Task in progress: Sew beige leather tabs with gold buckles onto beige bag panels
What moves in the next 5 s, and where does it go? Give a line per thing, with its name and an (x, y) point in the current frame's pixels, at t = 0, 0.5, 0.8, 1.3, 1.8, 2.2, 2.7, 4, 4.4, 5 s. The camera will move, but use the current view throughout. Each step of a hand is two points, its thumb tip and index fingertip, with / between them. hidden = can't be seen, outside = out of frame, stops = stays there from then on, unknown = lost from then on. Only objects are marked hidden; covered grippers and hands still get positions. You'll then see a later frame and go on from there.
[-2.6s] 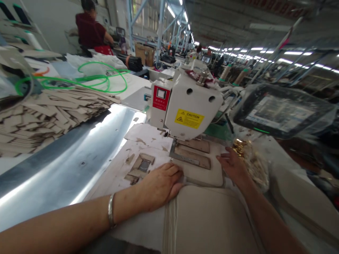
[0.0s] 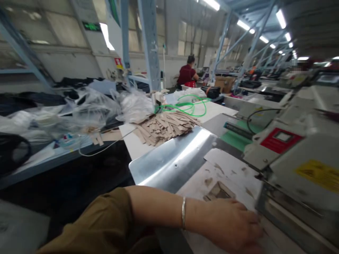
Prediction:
beige leather tab: hidden (146, 138) (182, 159) outside outside (338, 246) (320, 234) (327, 237) (325, 237) (290, 215)
left hand: outside/(248, 235) (140, 139)/(146, 141) unknown

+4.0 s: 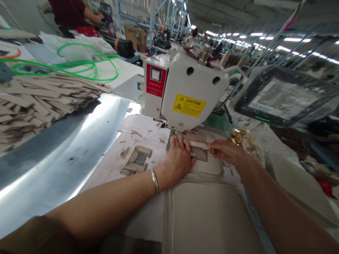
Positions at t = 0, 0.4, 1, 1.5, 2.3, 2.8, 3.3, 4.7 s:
beige bag panel: (201, 161) (201, 161) (201, 161) (201, 161) (187, 157) (169, 152) (181, 151) (197, 155)
beige bag panel: (211, 220) (211, 220) (211, 220) (211, 220) (211, 220) (211, 220) (211, 220) (226, 227)
beige leather tab: (198, 145) (198, 145) (186, 143) (194, 146) (184, 142) (167, 136) (178, 137) (194, 144)
left hand: (194, 158)/(187, 140) (194, 158)/(187, 140) (205, 160)/(204, 150) (186, 156)/(183, 146) (172, 152)/(169, 146) (156, 147)/(151, 141) (164, 149)/(163, 141) (209, 195)/(204, 180)
right hand: (204, 146)/(212, 146) (205, 146)/(211, 147) (204, 146)/(208, 148) (207, 148)/(208, 148) (197, 145)/(200, 147) (180, 141)/(182, 142) (189, 140)/(190, 141) (211, 147)/(210, 147)

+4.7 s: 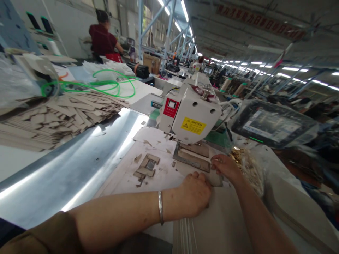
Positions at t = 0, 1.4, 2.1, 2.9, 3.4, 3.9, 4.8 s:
beige bag panel: (199, 168) (299, 208) stops
beige bag panel: (218, 222) (230, 224) (252, 231) (203, 168) (200, 167) (200, 169) (198, 169)
left hand: (208, 204)/(204, 189) (207, 199)/(207, 195) (213, 192)/(211, 194) (194, 199)/(190, 179) (191, 195)/(184, 175) (190, 196)/(185, 177) (190, 194)/(186, 181)
right hand: (212, 161)/(211, 161) (256, 224)/(247, 222) (270, 229)/(261, 217) (216, 156)/(213, 156) unknown

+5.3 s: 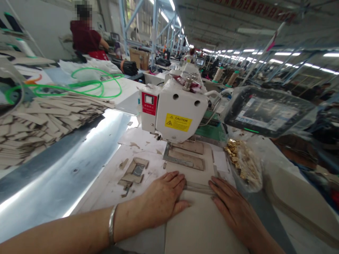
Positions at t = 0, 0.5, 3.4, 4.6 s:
left hand: (190, 205)/(187, 182) (184, 203)/(182, 181) (79, 129)/(80, 130) (191, 162)/(193, 163)
right hand: (215, 199)/(208, 184) (215, 198)/(209, 183) (210, 156)/(209, 152) (203, 163)/(198, 152)

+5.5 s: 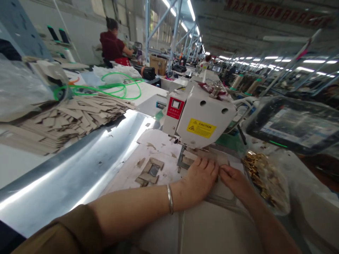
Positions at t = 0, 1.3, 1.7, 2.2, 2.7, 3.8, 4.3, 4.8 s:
left hand: (213, 175)/(217, 164) (203, 179)/(194, 157) (205, 180)/(200, 159) (211, 181)/(211, 164) (211, 181)/(211, 162) (213, 179)/(216, 169) (198, 175)/(192, 164) (195, 173)/(191, 164)
right hand: (215, 171)/(219, 177) (210, 164)/(217, 168) (214, 164)/(223, 167) (212, 166)/(220, 171) (215, 163)/(222, 165) (212, 165)/(220, 167) (217, 166)/(220, 167) (218, 166)/(220, 169)

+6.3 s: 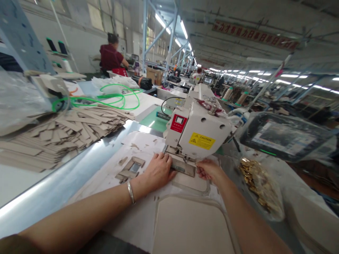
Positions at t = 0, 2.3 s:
beige bag panel: (192, 227) outside
left hand: (176, 172)/(171, 164) (225, 238)/(224, 237)

